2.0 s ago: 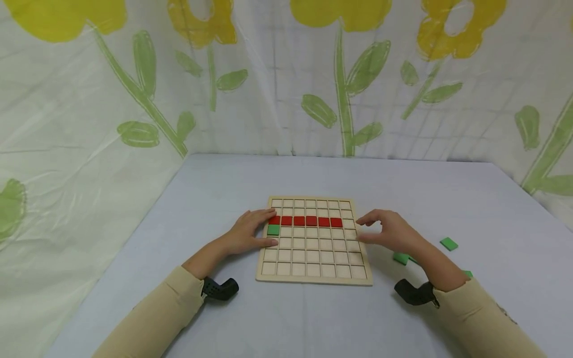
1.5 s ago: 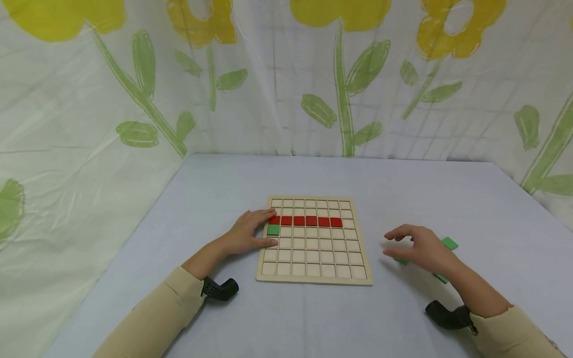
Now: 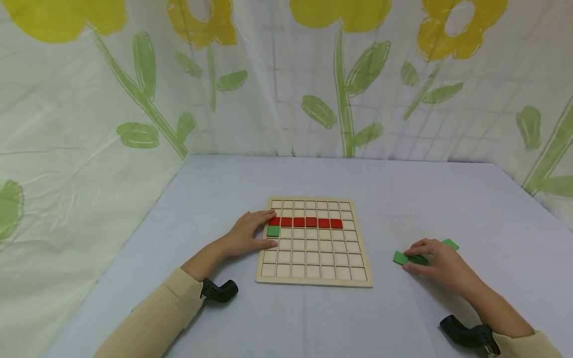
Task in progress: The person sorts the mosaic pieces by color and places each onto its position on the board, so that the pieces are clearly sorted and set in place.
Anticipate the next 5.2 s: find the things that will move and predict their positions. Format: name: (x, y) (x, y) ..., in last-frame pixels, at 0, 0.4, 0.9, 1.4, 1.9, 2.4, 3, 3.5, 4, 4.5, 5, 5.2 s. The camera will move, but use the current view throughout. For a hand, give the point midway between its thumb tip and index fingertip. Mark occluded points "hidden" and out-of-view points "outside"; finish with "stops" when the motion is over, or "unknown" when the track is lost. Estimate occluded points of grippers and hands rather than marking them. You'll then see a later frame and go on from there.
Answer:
green square tile: (400, 259) (401, 258) (399, 256) (396, 255) (376, 246) (352, 237) (334, 232) (323, 227) (308, 223) (288, 223) (285, 227) (286, 229)
right hand: (400, 264) (401, 262) (401, 259) (396, 258) (378, 250) (353, 240) (334, 236) (323, 231) (308, 226) (286, 225) (283, 229) (284, 230)

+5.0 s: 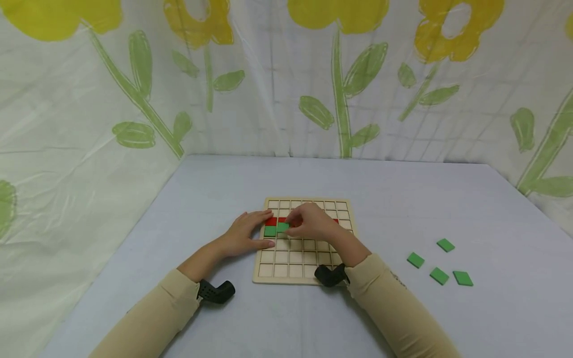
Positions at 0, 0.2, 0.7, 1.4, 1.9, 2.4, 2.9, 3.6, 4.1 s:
right hand: (281, 230) (282, 231) (281, 233) (281, 234) (291, 236) (312, 237) (330, 246) (358, 252) (381, 256)

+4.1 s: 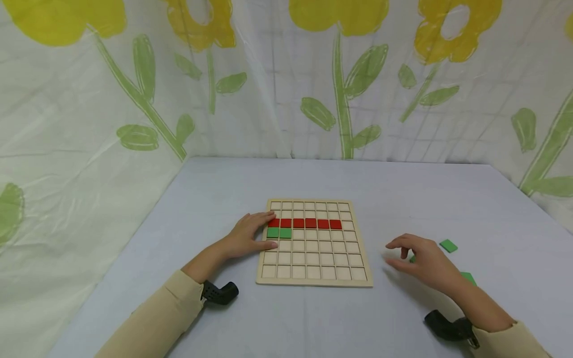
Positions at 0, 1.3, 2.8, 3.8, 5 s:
green square tile: (414, 260) (418, 261) (395, 244) (359, 229) (321, 222)
right hand: (383, 256) (417, 266) (395, 249) (358, 233) (319, 225)

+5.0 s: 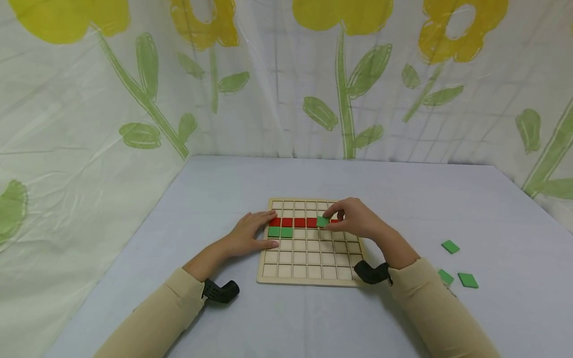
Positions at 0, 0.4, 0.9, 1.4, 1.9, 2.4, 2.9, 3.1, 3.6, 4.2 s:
green square tile: (322, 222) (314, 222) (300, 224) (299, 229) stops
right hand: (320, 225) (313, 224) (298, 227) (296, 233) (295, 234) (296, 234) (306, 230) (310, 229) (320, 228) (335, 235)

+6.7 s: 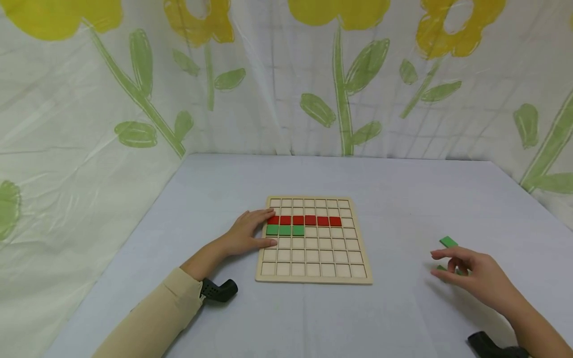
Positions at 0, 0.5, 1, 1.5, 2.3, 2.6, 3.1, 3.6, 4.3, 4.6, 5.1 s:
green square tile: (441, 270) (441, 270) (443, 273) (442, 272) (435, 269) (430, 263) (416, 255) (400, 246) (378, 238) (372, 235) (356, 232)
right hand: (430, 265) (441, 274) (441, 277) (441, 277) (434, 274) (428, 266) (416, 258) (399, 249) (377, 239) (373, 238) (355, 235)

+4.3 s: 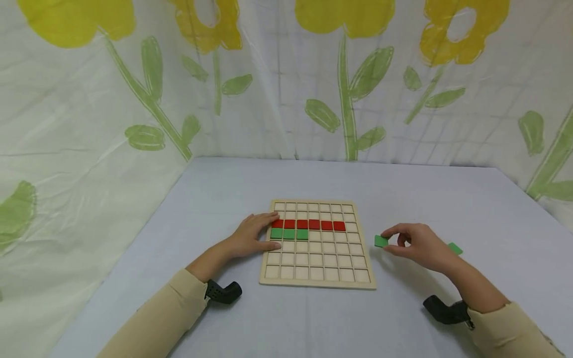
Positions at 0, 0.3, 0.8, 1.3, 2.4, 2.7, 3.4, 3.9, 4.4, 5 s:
green square tile: (381, 242) (376, 239) (359, 236) (348, 231) (319, 231) (316, 233) stops
right hand: (380, 244) (376, 242) (359, 238) (347, 235) (317, 234) (313, 237) (311, 237) (313, 235) (322, 228) (355, 217)

